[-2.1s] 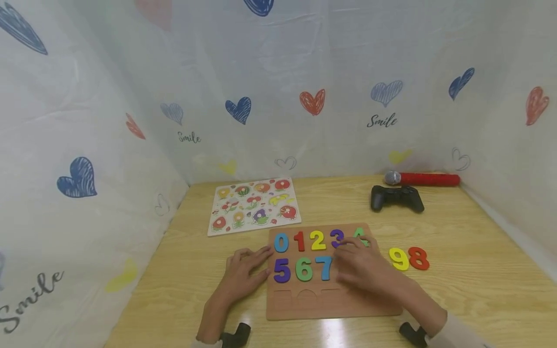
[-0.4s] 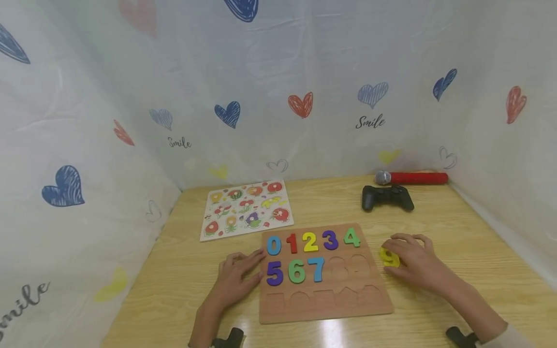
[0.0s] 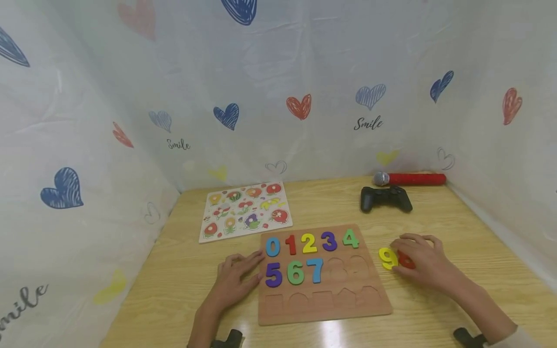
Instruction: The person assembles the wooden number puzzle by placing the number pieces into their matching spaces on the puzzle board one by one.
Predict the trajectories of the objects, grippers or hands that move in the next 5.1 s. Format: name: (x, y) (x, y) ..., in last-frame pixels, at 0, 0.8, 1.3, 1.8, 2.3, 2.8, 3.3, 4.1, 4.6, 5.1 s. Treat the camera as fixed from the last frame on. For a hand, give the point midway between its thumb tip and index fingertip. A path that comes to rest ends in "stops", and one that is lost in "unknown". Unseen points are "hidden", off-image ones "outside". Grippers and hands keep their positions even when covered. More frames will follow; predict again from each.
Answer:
red number 8 piece: (406, 258) (408, 257) (408, 257) (401, 255) (389, 257) (381, 260) (373, 262) (358, 264) (350, 266) (344, 267)
right hand: (392, 262) (403, 263) (404, 263) (396, 263) (386, 264) (377, 267) (370, 268) (354, 268) (345, 271) (339, 273)

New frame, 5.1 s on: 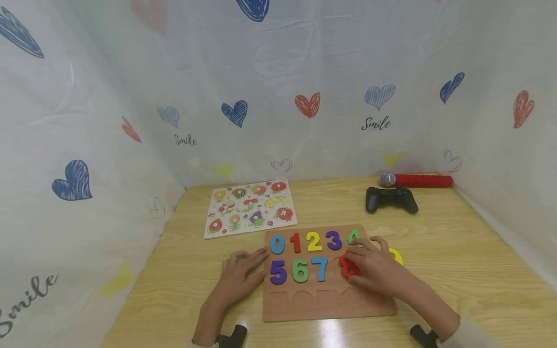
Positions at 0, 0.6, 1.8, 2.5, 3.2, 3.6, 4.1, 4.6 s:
right hand: (344, 272) (339, 273) (360, 268) (378, 265) (388, 264) stops

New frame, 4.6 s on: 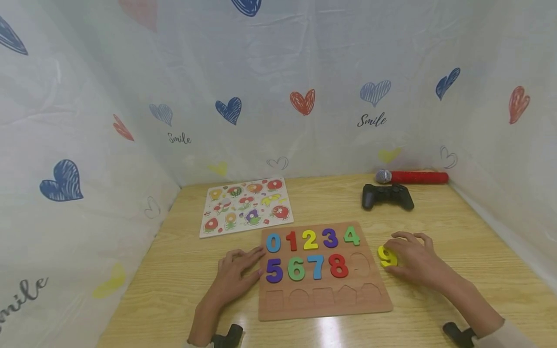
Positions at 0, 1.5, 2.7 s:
yellow number 9 piece: (386, 255) (371, 261) (362, 261)
right hand: (385, 262) (368, 267) (360, 270)

